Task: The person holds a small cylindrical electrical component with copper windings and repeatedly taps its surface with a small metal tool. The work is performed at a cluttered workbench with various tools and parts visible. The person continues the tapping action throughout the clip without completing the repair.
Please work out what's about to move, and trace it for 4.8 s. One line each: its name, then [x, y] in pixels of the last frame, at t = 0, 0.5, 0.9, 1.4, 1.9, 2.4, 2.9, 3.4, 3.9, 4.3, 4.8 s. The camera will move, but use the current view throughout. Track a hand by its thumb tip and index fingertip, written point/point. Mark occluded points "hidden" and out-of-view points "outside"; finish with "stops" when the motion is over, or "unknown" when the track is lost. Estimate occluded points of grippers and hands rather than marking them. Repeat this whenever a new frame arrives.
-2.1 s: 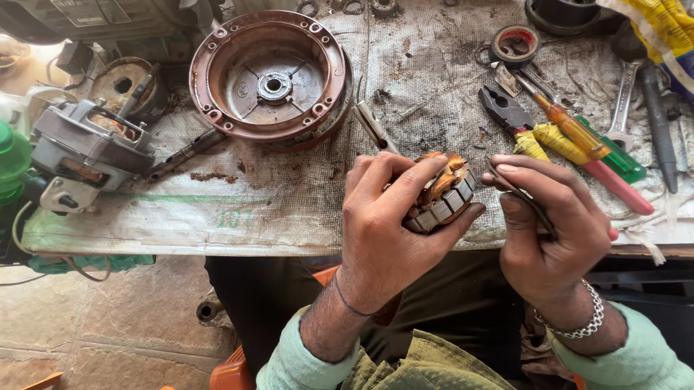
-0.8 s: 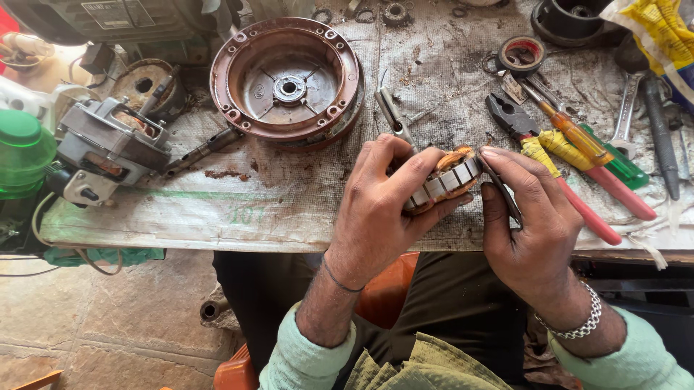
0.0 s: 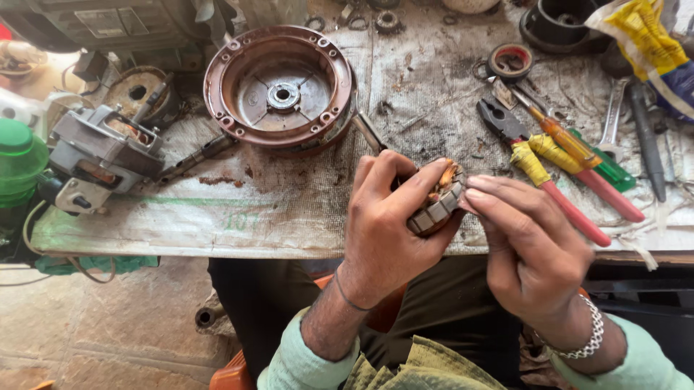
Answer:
small thin dark scraping tool: [468, 205] hidden hidden hidden [475, 187] [496, 215] hidden hidden hidden hidden hidden
left hand: [457, 210]/[447, 159] [456, 218]/[448, 161] [457, 213]/[448, 160] [450, 219]/[446, 159] [462, 206]/[445, 142] [457, 203]/[448, 154] [452, 209]/[435, 161] [456, 212]/[437, 162] [450, 211]/[435, 163] stops
right hand: [484, 200]/[478, 186] [487, 206]/[465, 193] [498, 204]/[476, 189] [488, 217]/[458, 202] [494, 182]/[482, 167] [475, 200]/[478, 182] [459, 199]/[463, 182] [471, 197]/[464, 182] [479, 200]/[463, 185] [456, 212]/[456, 196] [476, 211]/[458, 200]

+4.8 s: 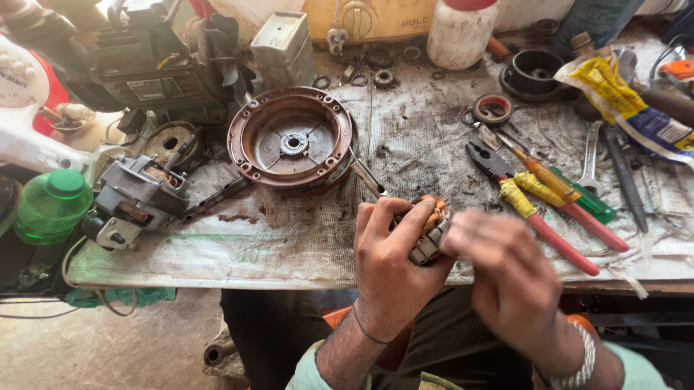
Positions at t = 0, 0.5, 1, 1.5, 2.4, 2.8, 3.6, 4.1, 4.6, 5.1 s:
copper-wound motor stator with metal shaft: [426, 230] [430, 230] [434, 229] [437, 228] [437, 222] [442, 222] stops
left hand: [447, 241]/[432, 197] [452, 243]/[434, 198] [456, 240]/[439, 196] [460, 240]/[443, 195] [455, 237]/[440, 192] [467, 234]/[448, 194] [467, 240]/[447, 195] [470, 239]/[449, 194] [465, 238]/[443, 193] [464, 246]/[446, 199]
right hand: [475, 243]/[456, 233] [480, 229]/[462, 218] [482, 236]/[461, 226] [484, 229]/[467, 220] [481, 239]/[459, 230] [485, 225]/[472, 218] [484, 222]/[474, 215] [495, 231]/[474, 227] [493, 242]/[468, 234] [490, 244]/[469, 236]

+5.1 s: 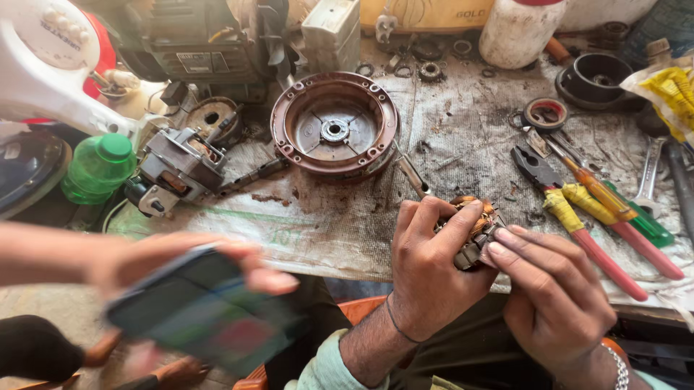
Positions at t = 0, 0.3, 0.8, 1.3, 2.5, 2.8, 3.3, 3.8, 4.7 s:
left hand: [493, 251]/[480, 201] [499, 247]/[485, 201] [501, 244]/[490, 200] [496, 244]/[486, 203] [481, 256]/[471, 202] [478, 252]/[469, 203] [477, 252]/[468, 203] [489, 260]/[473, 205] [498, 248]/[470, 205]
right hand: [520, 253]/[500, 242] [518, 236]/[508, 230] [531, 241]/[510, 231] [522, 238]/[500, 229] [490, 278]/[472, 261] [519, 249]/[497, 236] [525, 257]/[500, 240] [491, 276]/[472, 259] [502, 279]/[477, 269]

